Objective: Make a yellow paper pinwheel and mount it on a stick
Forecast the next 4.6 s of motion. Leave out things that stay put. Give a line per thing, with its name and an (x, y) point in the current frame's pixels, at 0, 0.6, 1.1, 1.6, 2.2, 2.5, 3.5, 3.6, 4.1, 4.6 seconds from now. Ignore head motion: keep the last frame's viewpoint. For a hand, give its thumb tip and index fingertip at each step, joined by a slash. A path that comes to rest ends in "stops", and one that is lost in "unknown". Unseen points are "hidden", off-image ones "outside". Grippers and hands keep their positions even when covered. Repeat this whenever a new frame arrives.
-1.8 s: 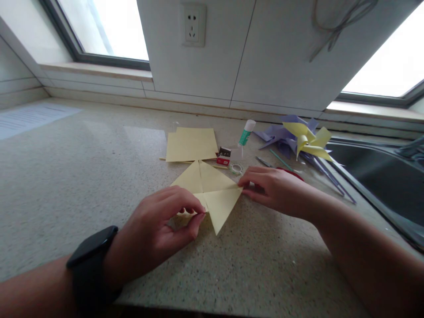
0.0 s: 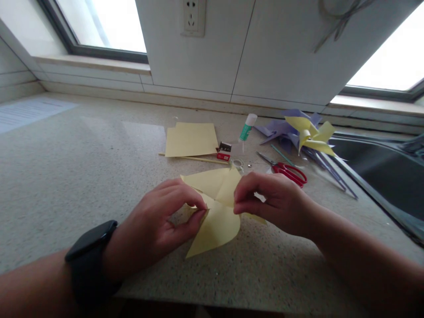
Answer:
yellow cut paper square for a pinwheel: (216, 205) (214, 210) (213, 210) (214, 212) (212, 219) (212, 220) (214, 212) (214, 212) (213, 212) (214, 209)
left hand: (200, 211)/(206, 211) (202, 214)/(205, 214) (202, 214)/(204, 214) (202, 215)/(203, 215) (203, 215)/(203, 217) (200, 216)/(203, 215) (205, 224)/(210, 223) (205, 224)/(210, 222) (206, 222)/(206, 216) (205, 221)/(207, 220)
right hand: (233, 209)/(238, 203) (230, 216)/(224, 208) (228, 227)/(233, 229) (237, 239)/(235, 236) (232, 227)/(228, 226) (231, 222)/(229, 223) (223, 218)/(221, 221) (222, 218)/(221, 222) (221, 221)/(220, 223) (236, 201)/(232, 203)

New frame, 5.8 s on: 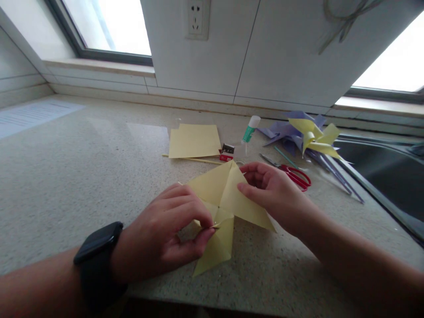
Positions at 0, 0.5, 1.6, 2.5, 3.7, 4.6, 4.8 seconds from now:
yellow cut paper square for a pinwheel: (219, 208) (219, 214) (214, 218) (214, 227) (221, 218) (217, 206) (216, 206)
left hand: (207, 229)/(210, 234) (206, 228)/(208, 231) (207, 231)/(211, 236) (210, 236)/(218, 242) (209, 234)/(212, 241) (208, 222)/(212, 228) (208, 222)/(212, 227)
right hand: (236, 186)/(235, 174) (242, 195)/(237, 188) (233, 210)/(225, 210) (229, 242)/(217, 224) (231, 218)/(229, 210) (228, 220)/(224, 217) (227, 222)/(224, 220)

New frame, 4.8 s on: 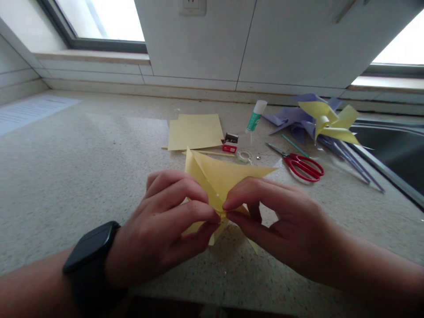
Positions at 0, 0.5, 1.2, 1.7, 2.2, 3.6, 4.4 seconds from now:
yellow cut paper square for a pinwheel: (219, 200) (219, 201) (218, 191) (218, 184) (214, 181) (227, 181) (236, 192)
left hand: (211, 217)/(215, 222) (213, 217)/(215, 224) (208, 207)/(212, 201) (206, 203)/(209, 199) (203, 203)/(211, 204) (202, 214)/(215, 219) (205, 219)/(215, 219)
right hand: (232, 217)/(229, 215) (229, 226)/(227, 220) (231, 215)/(229, 217) (229, 210)/(226, 212) (229, 212)/(222, 205) (258, 179)/(254, 157) (268, 162)/(255, 160)

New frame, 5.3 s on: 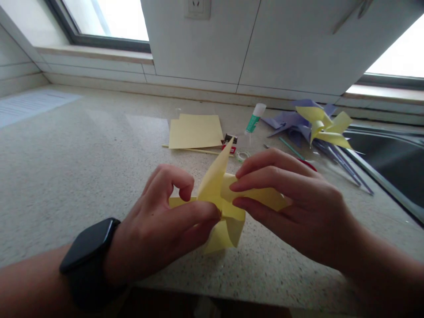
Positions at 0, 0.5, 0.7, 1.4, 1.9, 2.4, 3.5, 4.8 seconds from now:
yellow cut paper square for a pinwheel: (223, 200) (222, 195) (224, 184) (225, 185) (219, 189) (217, 191) (213, 191) (212, 193)
left hand: (203, 211)/(211, 217) (203, 210)/(212, 212) (203, 210)/(211, 213) (205, 211)/(212, 216) (201, 210)/(212, 215) (202, 208)/(211, 214) (203, 202)/(207, 207) (207, 200)/(206, 195)
right hand: (238, 195)/(234, 191) (239, 197)/(255, 194) (239, 189)/(246, 182) (258, 176)/(242, 158) (231, 190)/(239, 178) (229, 187)/(239, 178) (228, 194)/(237, 184) (228, 195)/(233, 189)

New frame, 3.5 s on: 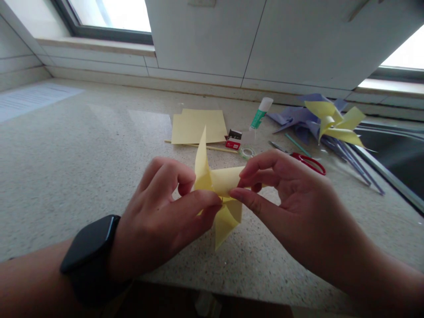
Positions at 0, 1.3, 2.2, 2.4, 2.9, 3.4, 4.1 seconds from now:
yellow cut paper square for a pinwheel: (217, 187) (217, 190) (220, 173) (224, 170) (235, 183) (241, 188) (243, 189)
left hand: (207, 199)/(211, 204) (211, 197)/(211, 192) (213, 199)/(217, 178) (214, 196)/(218, 172) (211, 210)/(221, 173) (213, 216)/(228, 191) (215, 218)/(227, 194)
right hand: (233, 191)/(243, 181) (233, 192)/(239, 186) (236, 190)/(265, 174) (243, 189)/(276, 179) (248, 192)/(289, 197) (246, 190)/(302, 200) (245, 188)/(300, 207)

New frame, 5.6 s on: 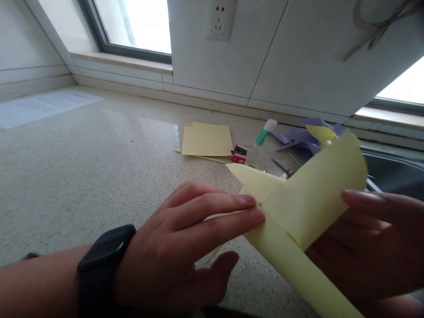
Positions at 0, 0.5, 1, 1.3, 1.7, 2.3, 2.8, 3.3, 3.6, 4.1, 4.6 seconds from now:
yellow cut paper square for a pinwheel: (272, 210) (264, 210) (252, 226) (245, 231) (236, 223) (240, 219) (265, 211) (271, 183) (257, 179) (244, 186) (247, 182)
left hand: (226, 245)/(261, 220) (218, 236)/(257, 222) (230, 232)/(248, 238) (226, 226)/(245, 226) (225, 220)/(230, 215) (229, 227)/(232, 231) (266, 227)/(264, 232) (253, 178)/(252, 167) (251, 183)/(243, 181) (246, 191)/(242, 190) (230, 166)/(232, 175)

